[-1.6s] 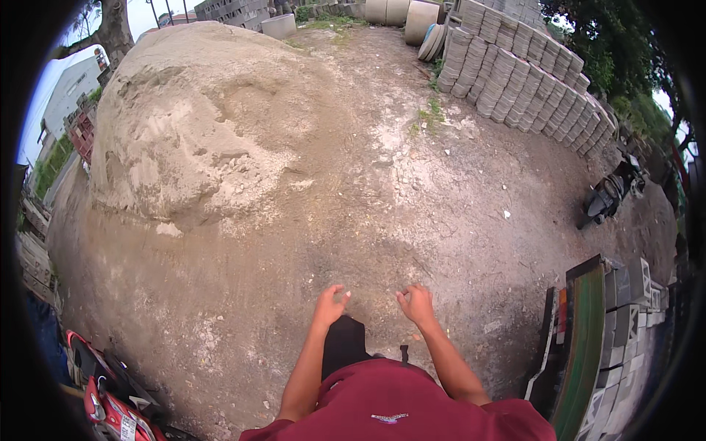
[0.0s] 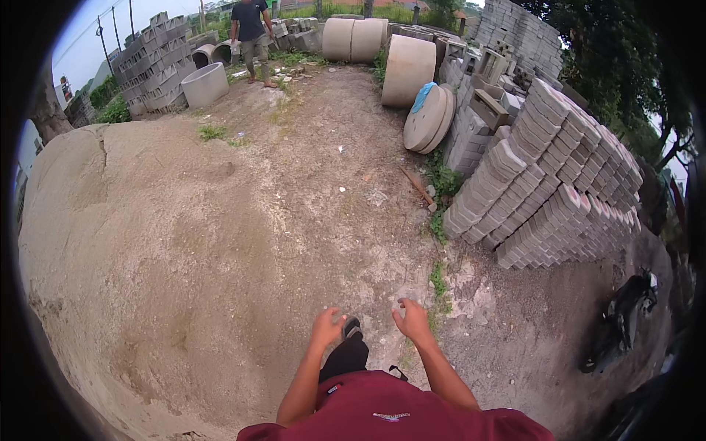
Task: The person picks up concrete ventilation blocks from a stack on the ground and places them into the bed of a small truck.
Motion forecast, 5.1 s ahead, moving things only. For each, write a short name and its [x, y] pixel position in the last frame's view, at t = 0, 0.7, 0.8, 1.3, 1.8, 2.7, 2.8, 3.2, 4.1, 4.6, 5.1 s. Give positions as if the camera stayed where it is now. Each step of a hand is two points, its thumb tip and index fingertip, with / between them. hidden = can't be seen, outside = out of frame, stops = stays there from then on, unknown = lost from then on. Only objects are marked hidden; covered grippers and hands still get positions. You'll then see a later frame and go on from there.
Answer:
left hand: [345, 317]/[338, 310] [367, 145]/[360, 145] [370, 127]/[363, 128] [357, 89]/[353, 90] [333, 70]/[329, 72] [278, 53]/[275, 55] [274, 51]/[271, 53] [257, 49]/[254, 51] [232, 42]/[230, 44] [222, 46]/[220, 48] [212, 48]/[210, 50]
right hand: [394, 312]/[400, 302] [391, 138]/[394, 140] [392, 123]/[394, 124] [381, 83]/[383, 83] [351, 62]/[352, 62] [290, 45]/[290, 45] [285, 44]/[285, 44] [267, 44]/[267, 43] [239, 38]/[239, 39] [228, 41]/[229, 41] [216, 43]/[216, 43]

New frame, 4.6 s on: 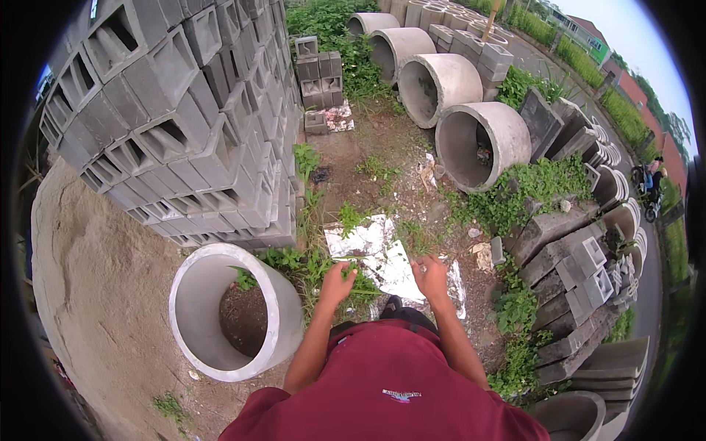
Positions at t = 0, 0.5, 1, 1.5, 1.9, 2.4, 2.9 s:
left hand: [357, 272]/[349, 265] [390, 160]/[383, 159] [387, 98]/[380, 99] [369, 80]/[363, 84] [357, 80]/[353, 85] [343, 97]/[341, 101] [342, 117]/[341, 121]
right hand: [414, 266]/[420, 266] [429, 147]/[432, 144] [416, 92]/[418, 91] [381, 64]/[385, 65] [363, 67]/[362, 66] [343, 97]/[340, 98] [327, 123]/[325, 126]

